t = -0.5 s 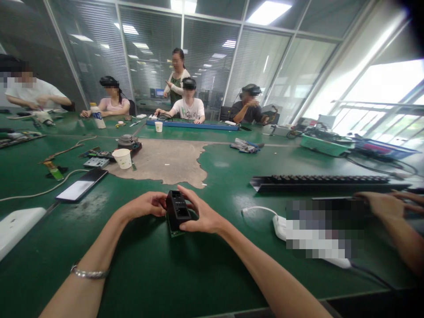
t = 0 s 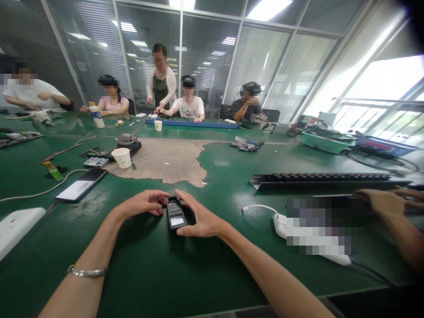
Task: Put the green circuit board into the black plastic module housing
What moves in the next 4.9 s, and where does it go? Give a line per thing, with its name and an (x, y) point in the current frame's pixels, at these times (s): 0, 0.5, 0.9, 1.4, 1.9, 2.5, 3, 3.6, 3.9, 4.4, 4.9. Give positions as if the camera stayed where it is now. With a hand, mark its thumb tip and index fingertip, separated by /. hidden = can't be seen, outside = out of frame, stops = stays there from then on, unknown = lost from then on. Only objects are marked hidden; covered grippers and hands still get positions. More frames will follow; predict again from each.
black plastic module housing: (175, 214) (174, 216) (180, 207) (192, 206) (196, 202) (179, 208) (178, 211) (180, 209) (176, 210) (174, 217) (173, 208)
left hand: (163, 209)/(172, 197) (167, 205)/(171, 202) (163, 209)/(172, 198) (164, 215)/(174, 197) (169, 214)/(175, 203) (168, 213)/(175, 201) (162, 208)/(174, 191) (167, 202)/(174, 195) (167, 197)/(173, 194) (164, 203)/(172, 198) (162, 215)/(172, 205)
right hand: (179, 235)/(177, 191) (167, 232)/(178, 197) (179, 218)/(186, 188) (194, 216)/(200, 192) (199, 212)/(200, 190) (177, 218)/(179, 198) (176, 223)/(180, 198) (171, 227)/(178, 209) (170, 227)/(179, 213) (171, 230)/(179, 221) (174, 219)/(179, 213)

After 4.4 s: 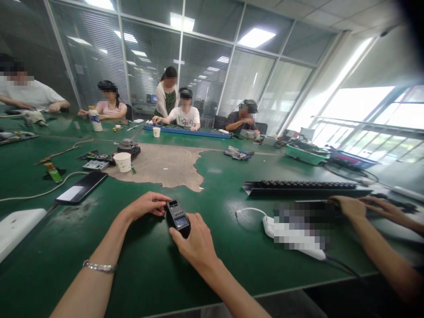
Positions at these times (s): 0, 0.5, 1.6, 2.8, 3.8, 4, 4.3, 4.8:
black plastic module housing: (178, 217) (178, 208) (196, 206) (178, 214) (197, 213) (188, 208) (182, 211) (177, 220)
left hand: (168, 205)/(173, 201) (166, 215)/(174, 207) (167, 211)/(175, 201) (166, 214)/(171, 207) (167, 213)/(167, 208) (168, 213)/(167, 208) (167, 214)/(170, 208) (164, 215)/(166, 212)
right hand: (175, 228)/(182, 221) (180, 217)/(184, 212) (197, 216)/(199, 209) (179, 223)/(183, 220) (199, 220)/(201, 217) (191, 217)/(194, 213) (181, 218)/(186, 216) (178, 231)/(184, 229)

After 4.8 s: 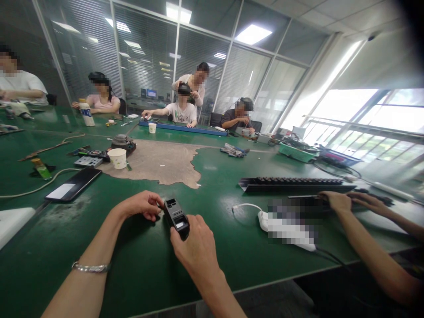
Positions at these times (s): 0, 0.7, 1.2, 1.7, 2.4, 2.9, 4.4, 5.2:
black plastic module housing: (176, 217) (181, 209) (201, 215) (186, 212) (176, 220) (179, 210) (177, 215) (177, 221)
left hand: (163, 213)/(165, 209) (166, 220)/(165, 211) (169, 218)/(166, 215) (167, 216)/(166, 216) (164, 221)/(160, 217) (165, 222)/(161, 216) (164, 219)/(157, 216) (162, 222)/(156, 216)
right hand: (178, 228)/(183, 226) (183, 220)/(188, 215) (203, 223)/(206, 216) (190, 220)/(192, 216) (178, 231)/(183, 226) (183, 220)/(186, 212) (178, 221)/(183, 220) (177, 231)/(184, 227)

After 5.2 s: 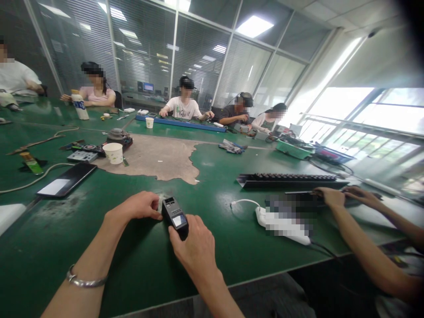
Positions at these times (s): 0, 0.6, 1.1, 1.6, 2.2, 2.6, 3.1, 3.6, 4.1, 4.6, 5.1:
black plastic module housing: (176, 217) (200, 203) (205, 211) (197, 207) (178, 209) (176, 212) (176, 218) (196, 200) (201, 210) (202, 210) (183, 210)
right hand: (176, 227)/(183, 223) (202, 214)/(205, 207) (208, 218)/(211, 212) (200, 213)/(203, 210) (178, 218)/(185, 215) (177, 224)/(184, 221) (177, 228)/(184, 225) (197, 209)/(201, 203) (202, 217)/(206, 210) (204, 216)/(207, 210) (185, 220)/(189, 213)

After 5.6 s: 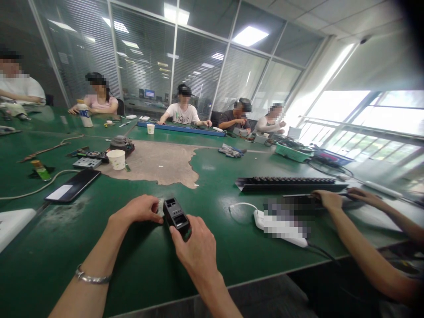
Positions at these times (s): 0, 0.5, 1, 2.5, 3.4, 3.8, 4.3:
black plastic module housing: (177, 218) (177, 223) (185, 207) (199, 214) (177, 216) (174, 220) (177, 221)
right hand: (177, 228)/(184, 222) (175, 235)/(185, 219) (187, 219)/(191, 211) (200, 222)/(204, 216) (179, 225)/(183, 219) (177, 233)/(181, 225) (175, 234)/(183, 225)

